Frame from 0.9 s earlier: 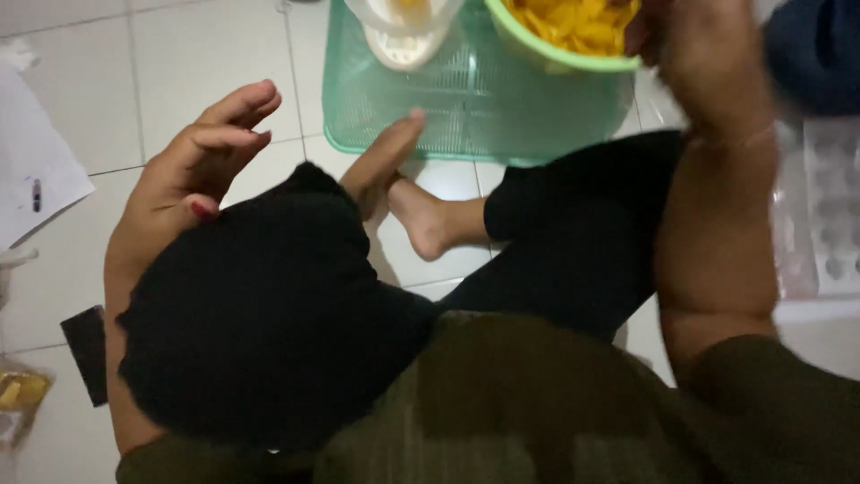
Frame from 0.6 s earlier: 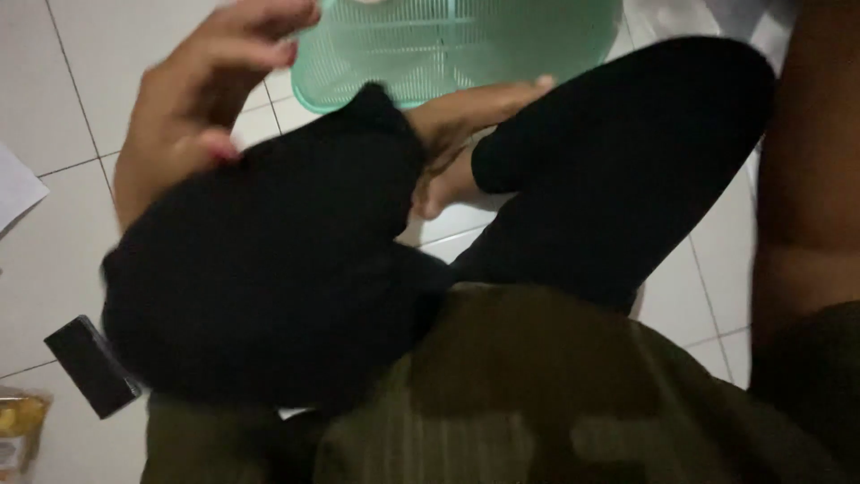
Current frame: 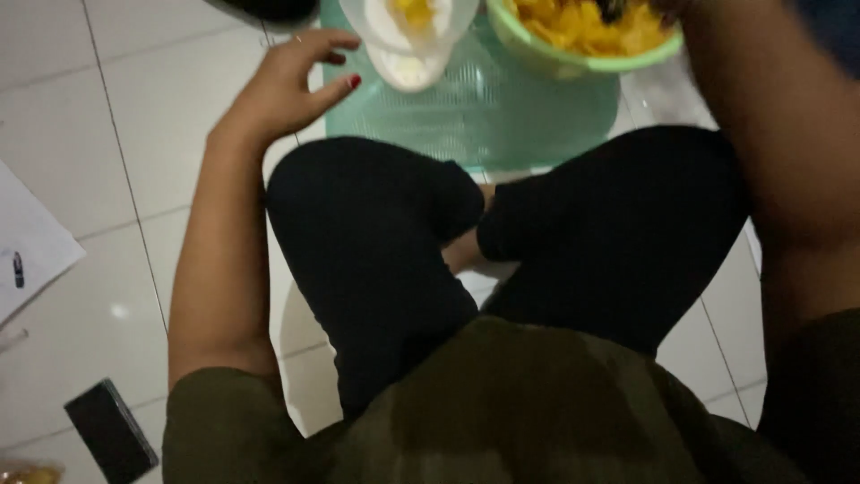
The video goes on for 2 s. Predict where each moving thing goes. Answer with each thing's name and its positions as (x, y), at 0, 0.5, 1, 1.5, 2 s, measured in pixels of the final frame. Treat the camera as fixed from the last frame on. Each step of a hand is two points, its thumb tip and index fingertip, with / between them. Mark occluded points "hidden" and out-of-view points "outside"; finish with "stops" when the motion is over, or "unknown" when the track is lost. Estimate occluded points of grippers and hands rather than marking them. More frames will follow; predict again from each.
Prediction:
metal tongs: outside outside (533, 16) (532, 96) (620, 15)
small clear bag of yellow chips: (413, 11) (413, 11) (413, 11) (413, 11) (488, 51)
left hand: (352, 84)/(353, 42) (351, 8)/outside (422, 8)/outside (422, 21)/outside (464, 72)/(486, 19)

